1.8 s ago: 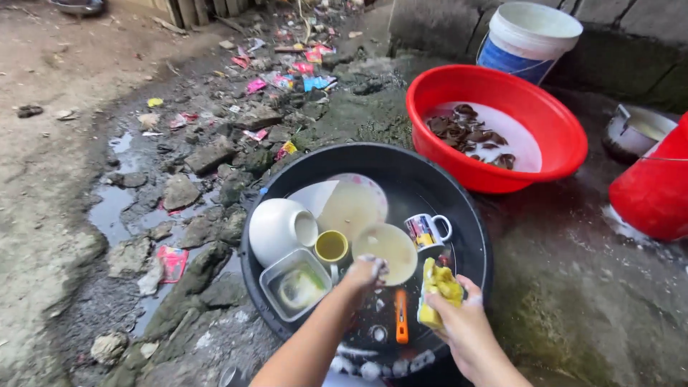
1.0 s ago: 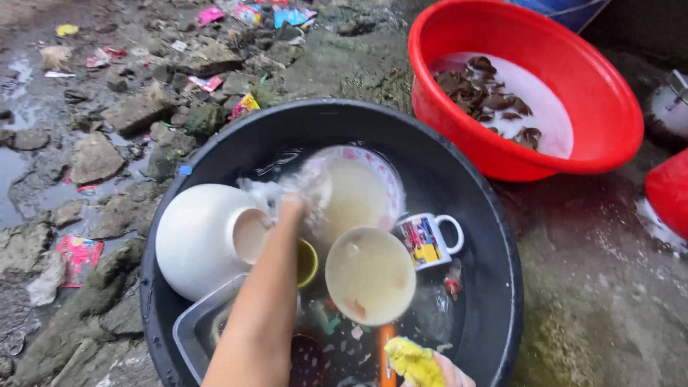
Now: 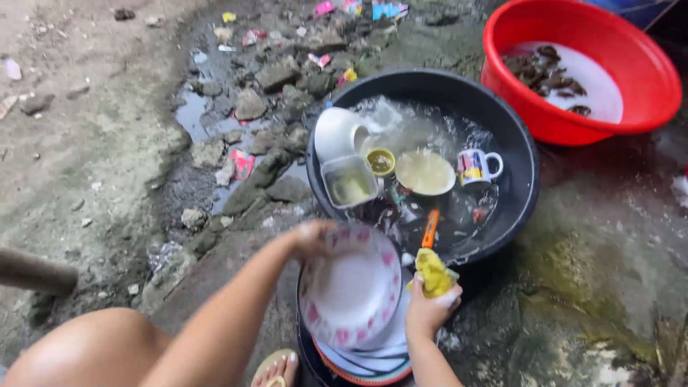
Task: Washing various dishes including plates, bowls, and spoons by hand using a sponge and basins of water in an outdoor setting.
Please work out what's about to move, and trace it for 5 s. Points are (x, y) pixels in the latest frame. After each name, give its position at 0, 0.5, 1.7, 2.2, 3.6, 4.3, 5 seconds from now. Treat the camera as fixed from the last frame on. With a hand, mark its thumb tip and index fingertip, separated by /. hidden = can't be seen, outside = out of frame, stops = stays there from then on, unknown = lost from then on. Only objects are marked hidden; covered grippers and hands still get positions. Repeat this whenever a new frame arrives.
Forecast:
yellow sponge: (432, 273) (429, 228) (433, 234) (444, 317) (418, 227) (440, 264) (409, 233)
large white bowl: (340, 134) (345, 134) (344, 153) (377, 313) (381, 292) stops
cream mug with green print: (350, 187) (350, 187) (350, 187) (350, 187) (361, 183) (368, 325) hidden
left hand: (331, 255)/(340, 238) (352, 163)/(341, 153) (350, 141)/(347, 138) (356, 313)/(374, 296) (357, 201)/(377, 170) (371, 322)/(380, 288) (372, 182)/(382, 186)
right hand: (420, 277)/(449, 280) (424, 235)/(444, 235) (431, 236)/(439, 239) (435, 313)/(431, 313) (415, 233)/(433, 229) (434, 267)/(448, 271) (411, 235)/(426, 233)

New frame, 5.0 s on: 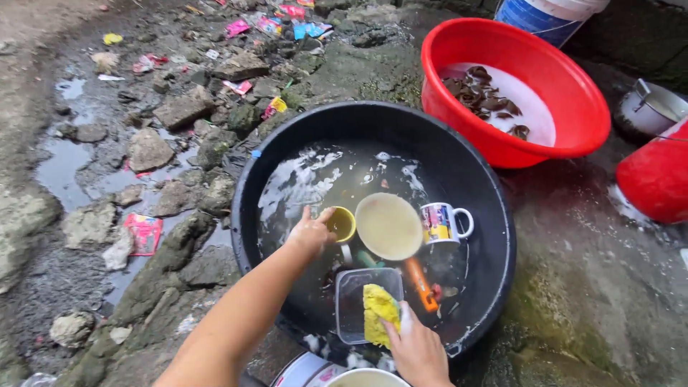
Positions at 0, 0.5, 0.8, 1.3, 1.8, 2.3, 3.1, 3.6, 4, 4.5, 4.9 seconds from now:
yellow sponge: (381, 313) (380, 314) (424, 325) outside outside outside outside outside outside (351, 386) outside
white mug with yellow inside: (339, 226) (312, 255) (331, 259) (435, 325) outside outside outside outside outside outside outside
left hand: (322, 244)/(334, 244) (302, 232)/(304, 238) (305, 223)/(310, 242) (393, 282)/(398, 311) (469, 366)/(462, 357) outside/(497, 375) outside outside outside outside outside
right hand: (385, 319)/(400, 307) (381, 315)/(389, 308) (425, 324)/(428, 312) outside/(637, 378) outside/(505, 376) outside/(480, 378) (556, 355)/(548, 349) (459, 380)/outside outside/(430, 382) outside outside

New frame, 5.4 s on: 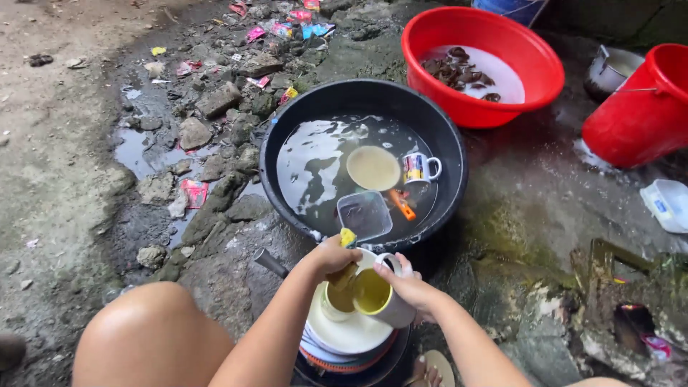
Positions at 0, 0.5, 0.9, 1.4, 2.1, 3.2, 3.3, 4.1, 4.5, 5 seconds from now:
yellow sponge: (346, 256) (404, 208) (405, 211) (409, 209) (360, 196) (308, 205) (298, 213) (380, 225) (386, 215) (327, 208)
small white floral bowl: (373, 168) (373, 168) (377, 172) (381, 151) (217, 273) (232, 272) stops
clear square plastic container: (364, 215) (364, 215) (364, 215) (364, 215) (364, 215) (277, 167) (273, 166) (236, 267) stops
brown glass mug: hidden hidden hidden hidden (337, 204) (337, 204) (337, 204) (337, 204) (353, 216) (263, 209)
left hand: (360, 255)/(353, 252) (396, 179)/(414, 197) (359, 183)/(348, 186) (385, 139)/(386, 133) (201, 243)/(192, 255) (298, 176)/(303, 175) (300, 176)/(304, 173) (321, 212)/(324, 215) (348, 223)/(349, 224) (281, 191)/(272, 197)
right hand: (377, 261)/(399, 253) (395, 207)/(396, 194) (410, 220)/(414, 205) (414, 222)/(418, 205) (360, 188)/(370, 187) (306, 186)/(314, 184) (295, 189)/(305, 187) (387, 228)/(389, 220) (389, 215)/(398, 214) (327, 202)/(334, 208)

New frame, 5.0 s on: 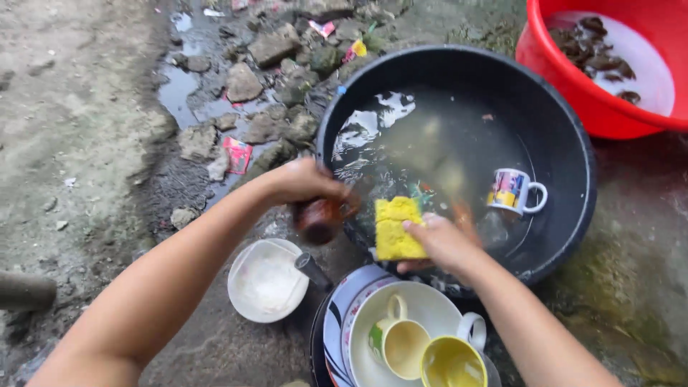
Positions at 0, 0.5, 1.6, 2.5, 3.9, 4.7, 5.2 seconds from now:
yellow sponge: (399, 228) (460, 229) (506, 226) (504, 225) (569, 184) (611, 197) (604, 221)
brown glass mug: (319, 218) (278, 269) (280, 261) stops
clear drinking glass: (495, 228) hidden hidden (372, 230) (202, 289) stops
ladle with orange handle: (458, 204) (458, 204) (458, 204) (458, 204) (458, 204) (458, 204) (426, 200)
left hand: (345, 196)/(330, 197) (288, 253)/(280, 250) (435, 235)/(472, 223) (460, 229)/(417, 186) (217, 297)/(148, 268) (444, 209)/(416, 169) (440, 197)/(431, 192)
right hand: (403, 224)/(406, 226) (466, 225)/(471, 231) (519, 233)/(520, 239) (521, 228)/(505, 231) (584, 185)/(570, 185) (627, 203)/(613, 209) (614, 226)/(611, 228)

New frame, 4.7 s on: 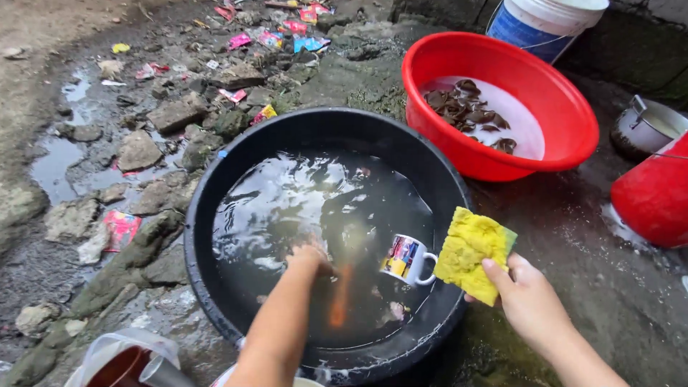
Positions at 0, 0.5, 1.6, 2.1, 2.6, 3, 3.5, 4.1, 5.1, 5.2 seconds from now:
yellow sponge: (474, 254) (480, 279) (340, 270) (411, 292) (407, 308) (398, 308) (401, 303) (394, 303) (348, 273) (304, 264)
ladle with orange handle: (346, 269) (322, 268) (348, 291) (435, 308) (442, 318) (428, 320) (430, 318) (422, 318) (388, 290) (344, 282)
white mug with colorful print: (404, 259) (404, 259) (404, 259) (404, 259) (404, 259) (404, 259) (400, 256) hidden (178, 241) (65, 247)
metal spoons and fork: hidden hidden hidden hidden hidden hidden (385, 229) hidden (77, 181) outside
left hand: (342, 275)/(313, 233) (345, 259)/(338, 254) (358, 301)/(360, 304) (323, 243)/(320, 236) (350, 210)/(321, 191) (316, 276)/(328, 272) (393, 249)/(392, 237) (357, 314)/(389, 296) (180, 283)/(153, 202) (103, 289)/(57, 222)
right hand: (486, 260)/(480, 266) (487, 284)/(490, 285) (361, 285)/(351, 280) (419, 292)/(421, 307) (421, 320)/(430, 318) (418, 315)/(422, 320) (414, 316)/(417, 319) (407, 318)/(411, 316) (359, 274)/(366, 276) (314, 263)/(325, 267)

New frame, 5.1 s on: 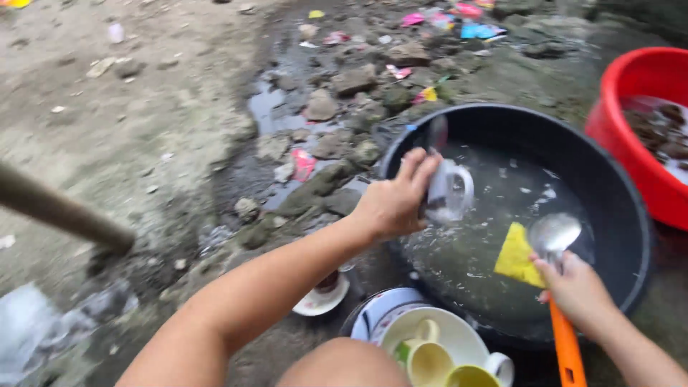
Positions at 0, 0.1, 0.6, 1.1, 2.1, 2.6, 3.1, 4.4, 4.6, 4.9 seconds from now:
yellow sponge: (519, 256) (492, 236) (315, 247) (316, 258) (291, 287) (278, 240) (252, 208) (286, 237) (288, 242) (291, 245)
ladle with orange handle: (558, 282) (530, 260) (350, 260) (344, 265) (320, 289) (309, 251) (273, 225) (233, 273) (230, 268) (227, 261)
white mug with colorful print: (446, 190) (385, 173) (174, 270) (207, 291) (207, 291) (207, 291) (207, 291) (202, 292) (211, 291) (215, 291)
metal spoons and fork: (436, 140) (345, 136) (135, 273) (185, 294) (205, 303) (218, 287) (165, 292) (196, 276) (197, 273) (190, 273)
left hand: (423, 218)/(432, 159) (387, 205)/(368, 155) (174, 271)/(170, 280) (197, 299)/(198, 300) (210, 322)/(193, 340) (204, 309)/(192, 314) (261, 256)/(260, 230) (230, 288)/(223, 278) (227, 288)/(219, 280) (224, 291)/(214, 281)
right hand: (533, 260)/(534, 264) (506, 237)/(507, 244) (324, 247)/(332, 246) (324, 254)/(321, 254) (299, 283)/(301, 283) (290, 244)/(294, 240) (265, 233)/(267, 221) (284, 264)/(283, 239) (287, 266)/(285, 243) (291, 263)/(291, 245)

